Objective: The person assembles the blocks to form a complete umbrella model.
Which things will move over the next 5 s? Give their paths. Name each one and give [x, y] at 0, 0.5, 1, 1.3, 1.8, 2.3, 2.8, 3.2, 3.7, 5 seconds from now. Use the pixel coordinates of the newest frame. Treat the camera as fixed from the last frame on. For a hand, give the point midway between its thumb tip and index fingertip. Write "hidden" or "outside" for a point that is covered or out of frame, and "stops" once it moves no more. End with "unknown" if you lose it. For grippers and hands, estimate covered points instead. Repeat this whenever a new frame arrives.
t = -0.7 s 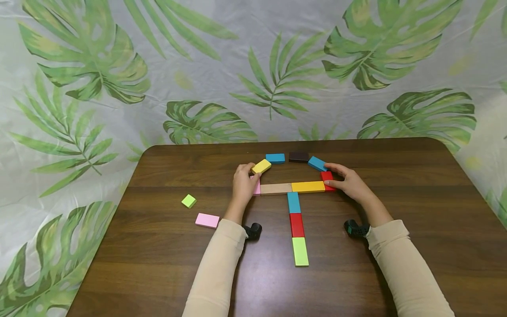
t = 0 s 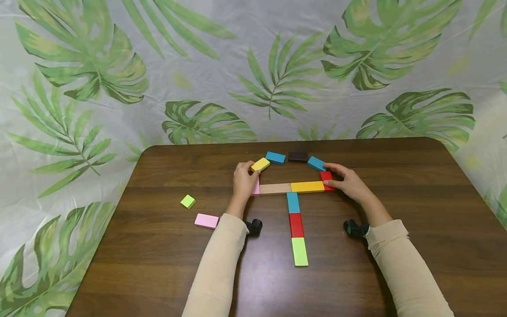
left hand: [261, 167] [260, 168] [259, 167] [259, 168] [259, 168] [263, 163] [272, 157] [274, 157] stops

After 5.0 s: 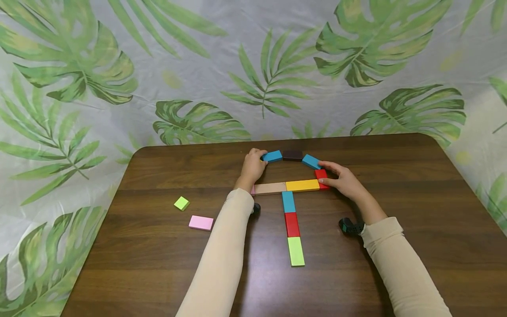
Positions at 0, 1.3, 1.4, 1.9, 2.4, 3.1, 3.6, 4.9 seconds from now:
left hand: [271, 156] [259, 146] [252, 150] [227, 180] [210, 204] [204, 216] [207, 221] [213, 215]
right hand: [321, 170] [329, 159] [333, 159] [356, 175] [375, 197] [384, 213] [383, 222] [378, 221]

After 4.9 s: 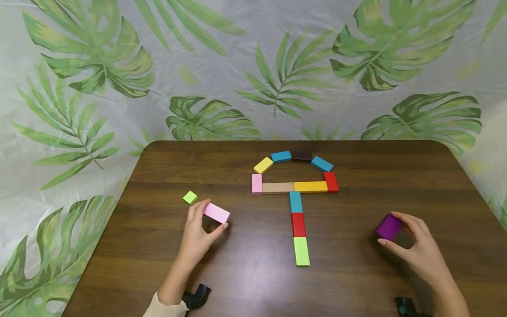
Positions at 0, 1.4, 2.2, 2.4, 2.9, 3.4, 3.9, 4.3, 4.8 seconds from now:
pink rectangular block: [216, 213] [261, 238] [269, 246] [270, 247] [270, 251] [271, 252] [274, 258] [276, 262] [276, 263]
purple rectangular block: [389, 227] [326, 259] [308, 280] [306, 284] [303, 288] [302, 287] [300, 284] stops
left hand: [222, 211] [267, 238] [274, 243] [274, 245] [275, 248] [276, 247] [279, 253] [281, 256] [282, 258]
right hand: [388, 226] [326, 260] [306, 279] [304, 283] [301, 287] [304, 284] [301, 282] [300, 280] [301, 275]

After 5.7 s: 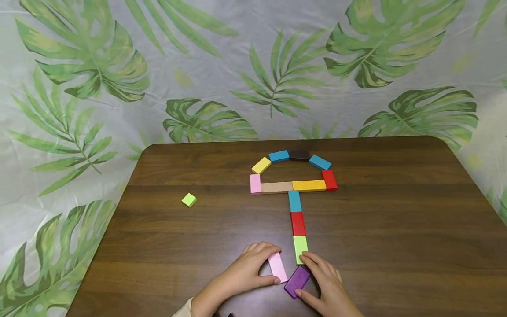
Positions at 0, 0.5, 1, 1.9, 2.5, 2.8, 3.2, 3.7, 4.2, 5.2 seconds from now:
small lime green square block: [189, 200] [189, 200] [189, 200] [189, 200] [189, 199] [190, 197] [199, 193] [223, 194] [251, 208] hidden
left hand: [284, 262] [275, 247] [235, 212] [196, 199] [193, 200] [194, 197] [204, 194] [227, 196] [254, 209] unknown

